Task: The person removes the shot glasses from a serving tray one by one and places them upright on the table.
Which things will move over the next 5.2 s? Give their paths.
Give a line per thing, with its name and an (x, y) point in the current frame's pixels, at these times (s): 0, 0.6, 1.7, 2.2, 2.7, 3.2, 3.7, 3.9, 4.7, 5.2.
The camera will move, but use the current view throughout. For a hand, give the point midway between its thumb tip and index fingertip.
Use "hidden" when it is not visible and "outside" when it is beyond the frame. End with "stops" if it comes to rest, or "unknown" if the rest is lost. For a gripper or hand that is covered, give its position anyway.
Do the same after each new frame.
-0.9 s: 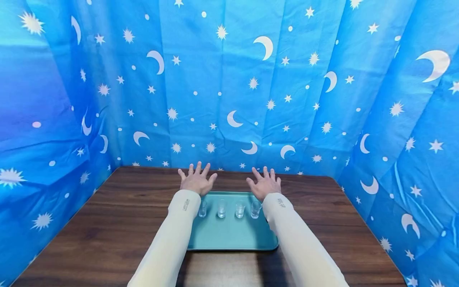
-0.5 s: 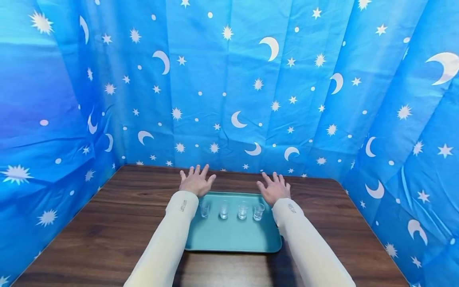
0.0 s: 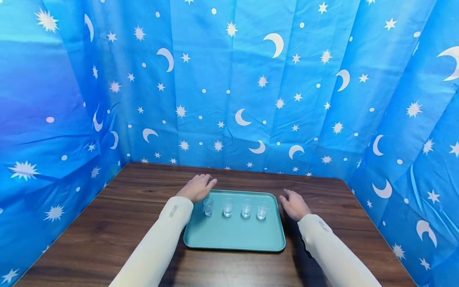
clear shot glass: (208, 207) (208, 207) (208, 207) (202, 205) (187, 202) (151, 204) (124, 212) (123, 213) (127, 212) (127, 212)
left hand: (205, 177) (203, 189) (201, 200) (195, 198) (180, 197) (145, 198) (118, 205) (117, 207) (130, 196) (161, 193)
right hand: (271, 191) (269, 209) stops

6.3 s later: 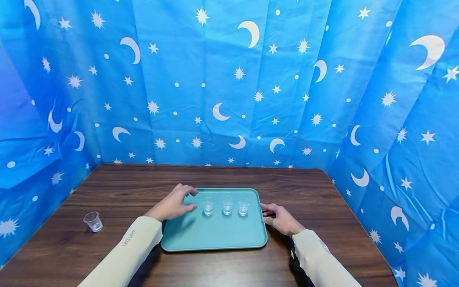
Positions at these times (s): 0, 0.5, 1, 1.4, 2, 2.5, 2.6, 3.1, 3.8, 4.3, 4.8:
clear shot glass: (208, 207) (208, 207) (207, 206) (207, 207) (191, 204) (169, 200) (163, 202) (137, 209) (115, 218) (115, 220) (119, 220)
left hand: (189, 198) (197, 199) (202, 200) (201, 201) (186, 198) (164, 195) (158, 196) (132, 203) (113, 211) (113, 213) (117, 213)

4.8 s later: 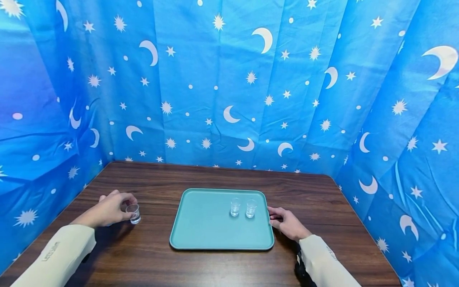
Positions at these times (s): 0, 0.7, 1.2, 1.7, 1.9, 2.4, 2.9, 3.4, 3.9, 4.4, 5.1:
clear shot glass: (235, 208) (235, 208) (235, 208) (235, 208) (235, 208) (235, 208) (234, 207) (231, 202) (210, 200) (179, 200) (160, 210)
left hand: (129, 208) (146, 202) (165, 198) (185, 196) (196, 197) (220, 199) (230, 200) (226, 197) (206, 194) (175, 195) (155, 204)

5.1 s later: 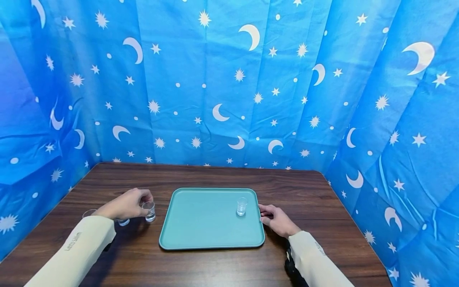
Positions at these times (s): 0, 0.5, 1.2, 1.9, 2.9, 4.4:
clear shot glass: (241, 207) (241, 207) (241, 207) (241, 207) (241, 206) (174, 195)
left hand: (143, 205) (140, 207) (166, 199) (208, 199) (236, 199) (170, 190)

